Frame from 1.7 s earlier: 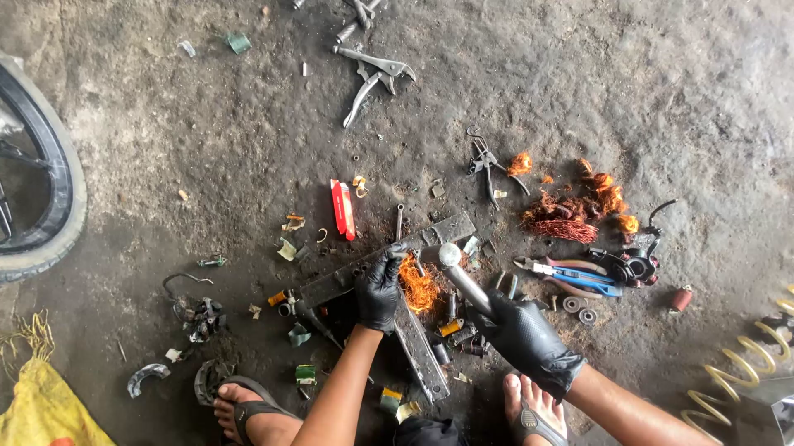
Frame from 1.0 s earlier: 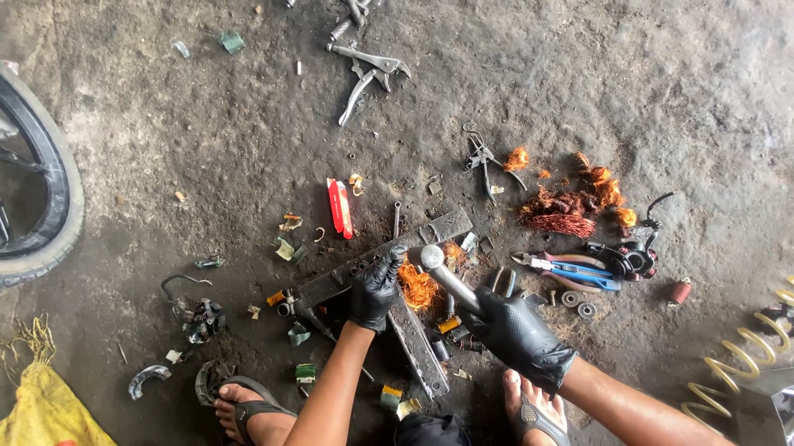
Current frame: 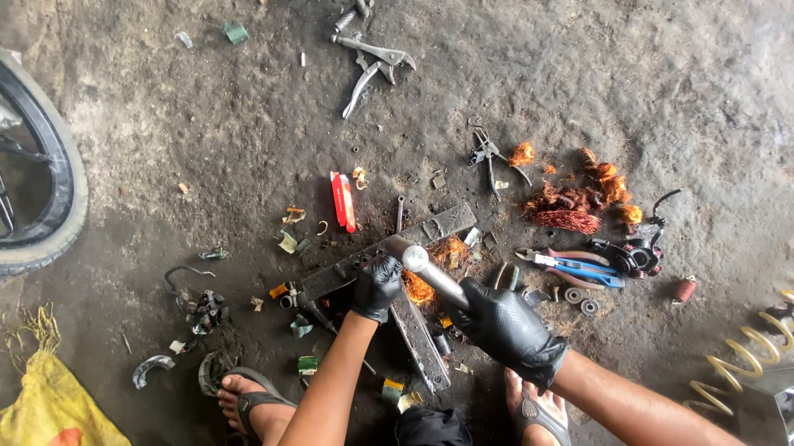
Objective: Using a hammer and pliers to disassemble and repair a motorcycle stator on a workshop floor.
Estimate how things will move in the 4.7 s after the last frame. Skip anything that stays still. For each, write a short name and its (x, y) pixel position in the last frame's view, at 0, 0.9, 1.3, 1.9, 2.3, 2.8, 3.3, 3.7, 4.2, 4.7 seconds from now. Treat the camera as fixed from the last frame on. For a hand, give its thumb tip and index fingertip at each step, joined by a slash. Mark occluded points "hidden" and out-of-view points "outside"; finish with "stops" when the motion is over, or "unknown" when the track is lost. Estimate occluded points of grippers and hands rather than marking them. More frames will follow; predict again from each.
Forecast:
left hand: (395, 260)/(402, 255) (400, 259)/(402, 253) (398, 255)/(405, 243) (400, 254)/(402, 249) (396, 257)/(400, 255) (398, 256)/(401, 251) (391, 251)/(399, 245) (397, 260)/(396, 248) (393, 258)/(395, 248) (386, 254)/(387, 242)
right hand: (454, 315)/(458, 303) (452, 311)/(461, 301) (455, 313)/(463, 301) (447, 299)/(455, 295) (448, 303)/(452, 289) (452, 307)/(453, 291) (462, 306)/(473, 299) (466, 310)/(473, 306) (450, 309)/(457, 301) (473, 313)/(473, 297)

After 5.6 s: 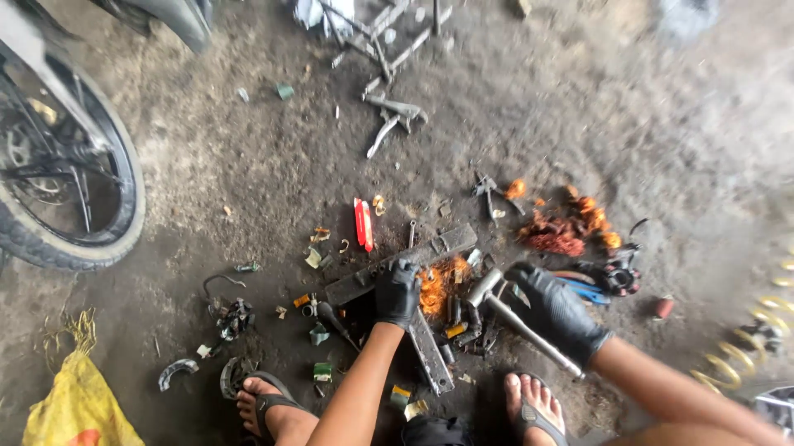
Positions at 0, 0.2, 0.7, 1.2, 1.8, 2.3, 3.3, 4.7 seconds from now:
steel hammer: (519, 325) (642, 339) stops
tangle of bright copper wire: (431, 292) (425, 304) (462, 275) (469, 354) (506, 396) (501, 386) (498, 367) (478, 357)
small dark metal coil core: (409, 270) (411, 273) (433, 234) (432, 284) (446, 317) (446, 320) (445, 317) (426, 311)
left hand: (419, 279)/(416, 268) (415, 281)/(410, 269) (426, 237)/(424, 239) (424, 291)/(426, 283) (458, 336)/(453, 322) (441, 332)/(442, 320) (436, 328)/(440, 315) (414, 316)/(413, 295)
right hand: (518, 297)/(511, 274) (518, 281)/(516, 271) (434, 232)/(429, 239) (446, 289)/(437, 283) (456, 318)/(449, 307) (459, 320)/(450, 306) (463, 318)/(451, 303) (451, 316)/(446, 306)

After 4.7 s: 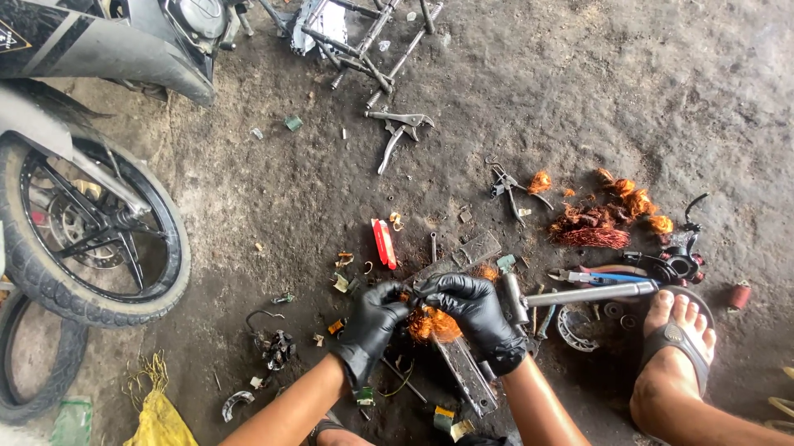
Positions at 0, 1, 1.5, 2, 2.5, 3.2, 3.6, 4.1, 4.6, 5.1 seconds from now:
tangle of bright copper wire: (433, 325) (433, 322) (449, 305) (455, 315) (454, 314) (453, 313) (447, 322) (435, 312) (436, 316) (426, 316)
small dark metal coil core: (413, 299) (422, 291) (429, 289) (428, 298) (429, 296) (429, 292) (425, 296) (437, 296) (427, 287) (425, 290)
left hand: (406, 306)/(406, 287) (412, 305)/(420, 288) (439, 306)/(437, 281) (425, 304)/(424, 292) (426, 309)/(426, 299) (424, 315)/(433, 301) (416, 301)/(416, 294) (423, 305)/(430, 284) (417, 294)/(419, 284) (415, 291)/(412, 285)
right hand: (432, 301)/(427, 292) (446, 301)/(435, 278) (450, 286)/(442, 270) (445, 291)/(440, 282) (447, 288)/(442, 281) (436, 285)/(436, 288) (434, 288)/(429, 289) (438, 279)/(430, 285) (433, 285)/(430, 290) (426, 279)/(422, 286)

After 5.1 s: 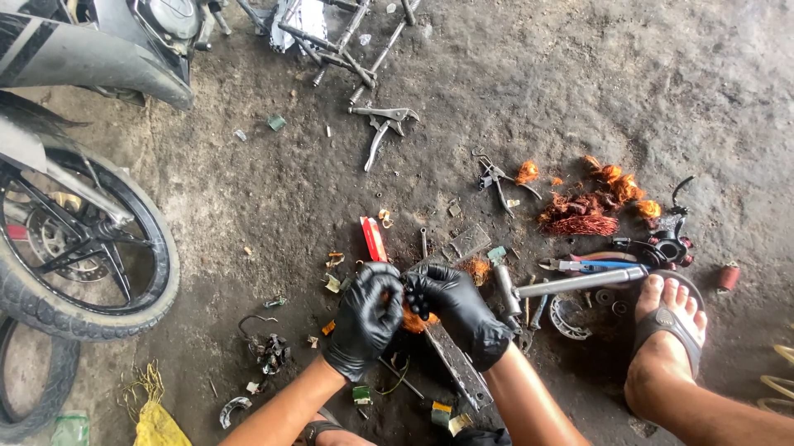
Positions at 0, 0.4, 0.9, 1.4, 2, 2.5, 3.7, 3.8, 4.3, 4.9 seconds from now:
tangle of bright copper wire: (413, 317) (402, 313) (400, 293) (399, 300) (402, 296) (410, 299) (435, 285) (444, 295) (441, 282) (417, 273)
left hand: (400, 292)/(397, 287) (391, 289)/(387, 282) (385, 286)/(387, 277) (406, 295)/(403, 276) (394, 295)/(406, 273) (392, 293)/(404, 274) (412, 285)/(419, 257) (428, 307)/(433, 283) (435, 297)/(443, 285) (466, 328)/(456, 337)
right hand: (412, 280)/(409, 286) (415, 282)/(410, 287) (416, 285)/(408, 284) (416, 290)/(406, 283) (419, 285)/(411, 277) (423, 284)/(413, 270) (442, 263)/(437, 256) (442, 266)/(436, 263) (441, 254)/(434, 250) (442, 247)/(439, 246)

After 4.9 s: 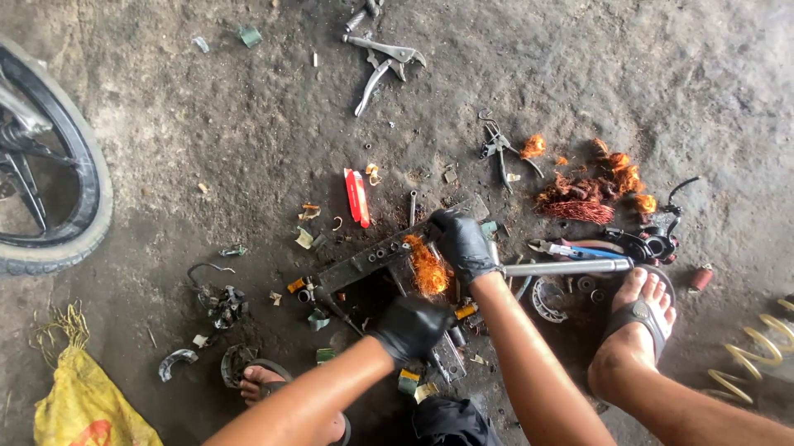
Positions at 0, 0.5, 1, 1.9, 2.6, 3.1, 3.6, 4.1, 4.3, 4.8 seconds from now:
steel hammer: (558, 268) (558, 268) (545, 281) (562, 268) (520, 254) (500, 251) (494, 259) (489, 263) (481, 262) (475, 265)
small cylindrical metal coil part: hidden hidden (463, 288) (490, 286) (411, 248) (423, 255) (419, 252) (418, 263) (417, 265) hidden
left hand: (449, 315)/(437, 323) (459, 292)/(460, 269) (465, 291)/(465, 289) (494, 318)/(503, 312) (411, 251)/(412, 239) (423, 257)/(422, 246) (420, 259)/(419, 246) (417, 268)/(417, 255) (419, 269)/(419, 257) (420, 267)/(425, 255)
right hand: (433, 226)/(429, 225) (499, 220)/(498, 214) (512, 275)/(508, 273) (571, 288)/(563, 266) (529, 284)/(525, 270) (508, 278)/(507, 263) (496, 286)/(501, 274) (494, 288)/(499, 277) (491, 288)/(495, 271) (484, 287)/(483, 278)

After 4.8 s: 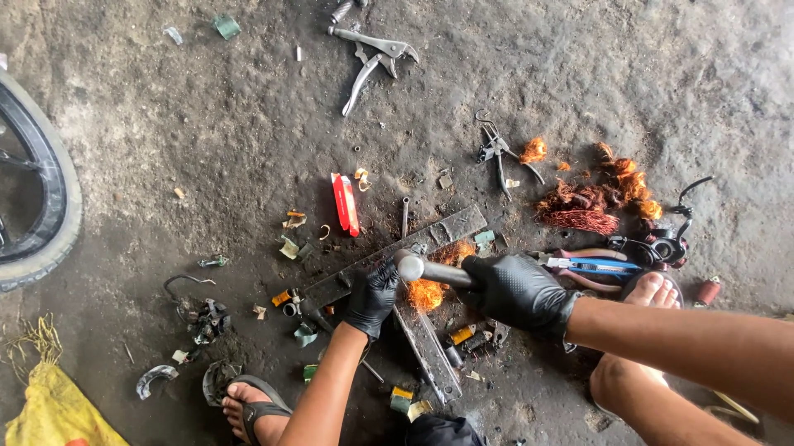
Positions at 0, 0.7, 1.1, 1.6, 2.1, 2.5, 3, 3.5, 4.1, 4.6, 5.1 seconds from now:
right hand: (464, 297)/(463, 286) (463, 294)/(462, 291) (465, 281)/(464, 292) (465, 280)/(467, 294) (466, 281)/(464, 288) (467, 276)/(466, 283) (466, 286)/(467, 284) (472, 289)/(469, 280) (464, 297)/(458, 294) (458, 280)/(459, 299) (454, 267)/(451, 293)

